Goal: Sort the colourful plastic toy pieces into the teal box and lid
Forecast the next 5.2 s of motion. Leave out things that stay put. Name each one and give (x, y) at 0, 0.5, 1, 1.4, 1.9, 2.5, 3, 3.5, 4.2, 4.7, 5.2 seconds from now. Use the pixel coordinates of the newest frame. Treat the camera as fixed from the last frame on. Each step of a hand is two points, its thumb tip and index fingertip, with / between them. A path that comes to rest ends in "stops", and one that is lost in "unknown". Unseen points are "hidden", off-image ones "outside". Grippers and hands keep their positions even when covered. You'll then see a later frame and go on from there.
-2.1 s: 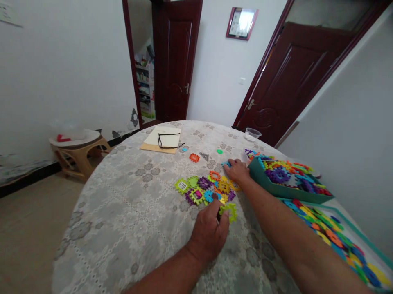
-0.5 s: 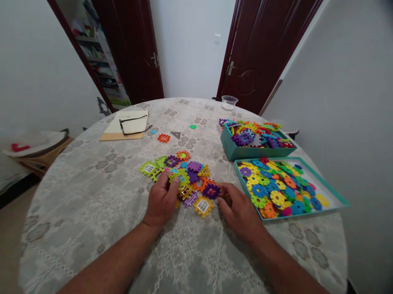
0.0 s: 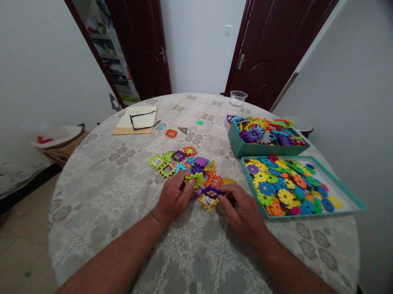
lime green square gear piece: (195, 180) (205, 195) (297, 136) hidden hidden hidden hidden hidden hidden hidden hidden
dark purple square gear piece: (212, 192) (210, 203) (292, 140) hidden hidden hidden hidden hidden hidden hidden hidden
yellow square piece with window: (209, 202) (209, 202) (210, 201) (211, 204) (212, 198) (200, 185) (208, 192) (242, 177) hidden hidden hidden
yellow square frame piece: (228, 182) (228, 182) (228, 182) (228, 182) (228, 182) (226, 187) (213, 195) (246, 179) hidden hidden hidden
left hand: (192, 182)/(193, 188) (208, 202)/(209, 200) (210, 207)/(211, 204) (208, 214)/(215, 204) (208, 206)/(207, 204) (196, 188)/(200, 180) (202, 193)/(207, 182) (214, 211)/(214, 209) (190, 178)/(193, 172) (192, 180)/(191, 173) (184, 179)/(190, 173)
right hand: (221, 198)/(218, 194) (212, 204)/(210, 198) (294, 141)/(295, 139) (303, 141)/(297, 138) (244, 186)/(235, 181) (227, 195)/(227, 180) (221, 200)/(214, 187) (244, 183)/(243, 179) (290, 135)/(282, 133) (237, 207)/(229, 195) (232, 207)/(231, 204)

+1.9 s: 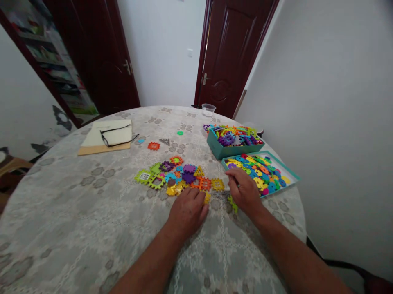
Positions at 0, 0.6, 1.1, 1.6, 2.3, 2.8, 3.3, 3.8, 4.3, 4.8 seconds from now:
yellow square piece with window: (206, 198) (195, 188) (204, 192) (229, 173) hidden hidden hidden hidden hidden hidden
yellow square frame piece: (217, 185) (215, 185) (209, 194) (233, 174) hidden hidden hidden hidden hidden hidden
lime green triangle piece: (233, 204) (233, 204) (233, 204) (233, 204) (233, 204) (234, 205) (235, 205) (236, 206) (239, 210) (246, 221)
grey triangle piece: (225, 198) (225, 198) (225, 198) (225, 198) (225, 198) (221, 197) (222, 196) (234, 202) (240, 208) hidden
left hand: (205, 206)/(203, 204) (192, 192)/(195, 184) (199, 194)/(201, 183) (213, 205)/(212, 204) (187, 183)/(189, 177) (186, 186)/(185, 180) (178, 187)/(183, 180) (185, 189)/(183, 183) stops
right hand: (231, 180)/(223, 177) (218, 192)/(215, 179) (216, 196)/(208, 186) (231, 177)/(229, 175) (253, 137)/(248, 136) (228, 200)/(219, 192) (224, 201)/(222, 198) (244, 208)/(230, 202) (252, 217)/(237, 210) (254, 217)/(246, 213)

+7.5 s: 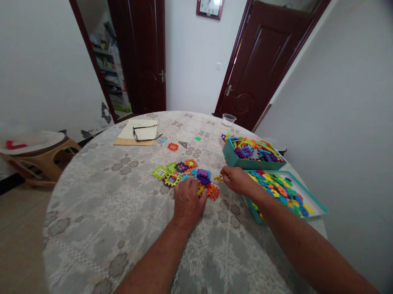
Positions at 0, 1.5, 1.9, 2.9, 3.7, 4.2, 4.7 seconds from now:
purple square gear piece: (203, 178) (213, 175) (215, 178) (267, 143) hidden hidden hidden
small yellow toothed piece: (219, 178) (202, 180) (209, 184) (264, 140) hidden hidden hidden
left hand: (204, 190)/(202, 185) (199, 183)/(200, 180) (205, 186)/(208, 184) (205, 185)/(206, 186) (205, 184)/(205, 188) (204, 184)/(205, 188) (197, 181)/(200, 184)
right hand: (225, 177)/(221, 176) (217, 177)/(214, 177) (217, 182)/(213, 181) (262, 144)/(261, 142) (272, 140)/(270, 140) (267, 136)/(264, 136) (255, 151)/(252, 150)

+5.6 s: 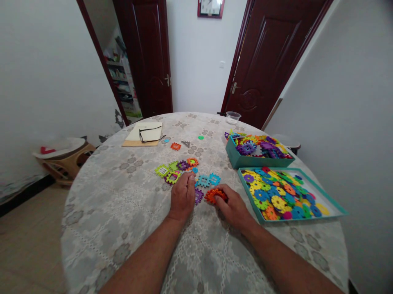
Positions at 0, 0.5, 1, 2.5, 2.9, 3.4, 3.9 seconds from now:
orange square frame pieces: (214, 195) (217, 195) (218, 194) (228, 190) (229, 187) (222, 193) (218, 198)
light purple gear piece: (198, 196) (202, 196) hidden hidden hidden (220, 186) (220, 192)
left hand: (192, 177)/(196, 178) (201, 198)/(199, 195) (194, 196)/(199, 190) (206, 197)/(208, 184) (209, 185)/(208, 181) (211, 189)/(215, 186) (215, 183)/(213, 172)
right hand: (218, 197)/(213, 193) (221, 195)/(215, 195) (222, 196)/(220, 198) (229, 189)/(225, 185) (231, 187)/(227, 184) (225, 194)/(219, 184) (222, 200)/(216, 194)

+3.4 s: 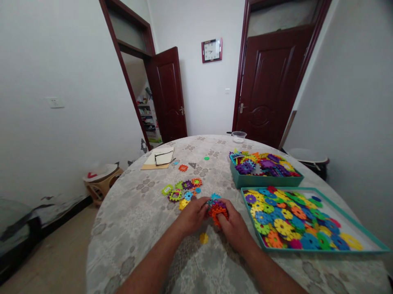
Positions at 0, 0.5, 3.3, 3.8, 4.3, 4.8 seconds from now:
left hand: (208, 207)/(214, 205) (216, 202)/(215, 192) (207, 217)/(207, 208) (196, 208)/(197, 200) (180, 197)/(171, 188) (187, 185)/(186, 180)
right hand: (221, 213)/(216, 203) (219, 220)/(214, 213) (256, 146)/(259, 146) (219, 197)/(215, 191) (206, 226)/(200, 219) (212, 216)/(208, 213)

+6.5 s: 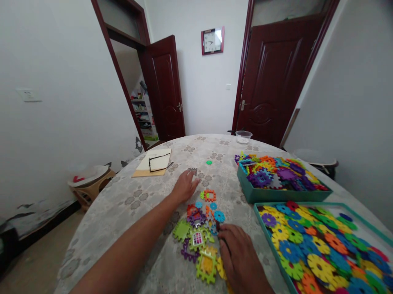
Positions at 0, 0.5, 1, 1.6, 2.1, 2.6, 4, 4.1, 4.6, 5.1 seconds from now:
small green disc: (209, 163) (210, 162) (212, 178) (213, 202) stops
lime green square piece with window: hidden hidden hidden hidden hidden hidden (208, 258) (210, 257) outside outside
lime green square frame piece: (207, 265) (207, 265) (207, 265) (207, 265) (207, 265) outside outside outside outside outside
purple square frame piece: (190, 252) (190, 252) (190, 252) (190, 252) hidden hidden hidden (194, 267) (188, 256) (181, 254)
left hand: (197, 181)/(195, 173) (211, 168)/(209, 161) (213, 184)/(214, 180) (209, 227)/(213, 218) (194, 282)/(200, 248) (199, 277)/(202, 268) (202, 271)/(206, 257) (193, 258)/(199, 245) (185, 285)/(190, 254) (182, 269)/(180, 265)
right hand: (224, 243)/(218, 240) (223, 244)/(218, 240) (227, 242)/(219, 238) (236, 241)/(227, 238) (231, 262)/(226, 255) outside (211, 276)/(212, 276) (218, 264)/(218, 267) outside outside

